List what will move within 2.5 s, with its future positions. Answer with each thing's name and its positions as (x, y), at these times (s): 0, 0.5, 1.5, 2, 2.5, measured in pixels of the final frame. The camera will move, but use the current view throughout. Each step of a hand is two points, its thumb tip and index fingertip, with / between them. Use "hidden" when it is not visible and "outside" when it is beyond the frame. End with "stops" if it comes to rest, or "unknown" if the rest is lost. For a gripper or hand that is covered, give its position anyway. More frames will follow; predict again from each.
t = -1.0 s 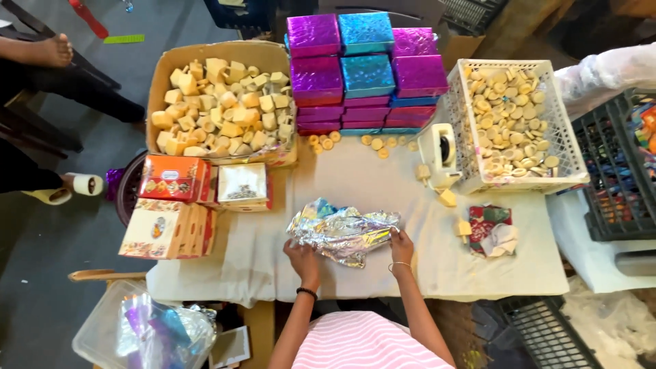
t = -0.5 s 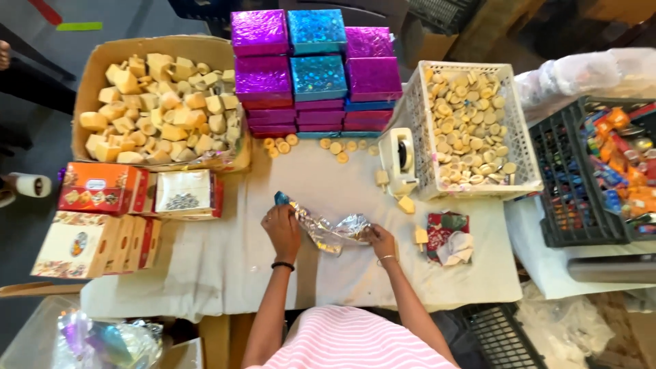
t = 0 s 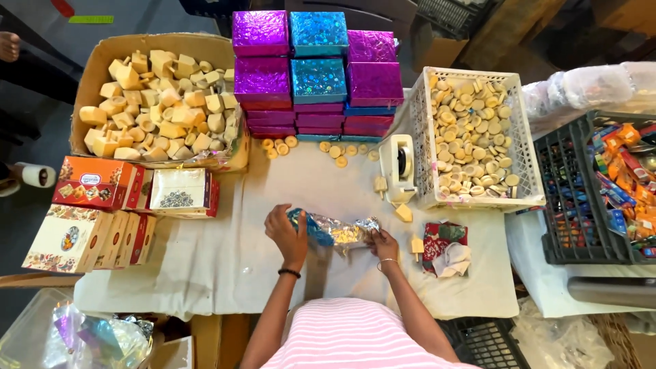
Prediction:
silver and blue foil wrapping sheet: (336, 231) (343, 252) (348, 281) (349, 275) (330, 250)
left hand: (304, 213)/(290, 205) (299, 240)/(295, 230) (335, 282)/(325, 257) (323, 270)/(320, 259) (302, 243)/(313, 244)
right hand: (374, 230)/(371, 229) (380, 231)/(377, 230) (369, 236)/(369, 233) (373, 234)/(374, 233) (333, 204)/(329, 199)

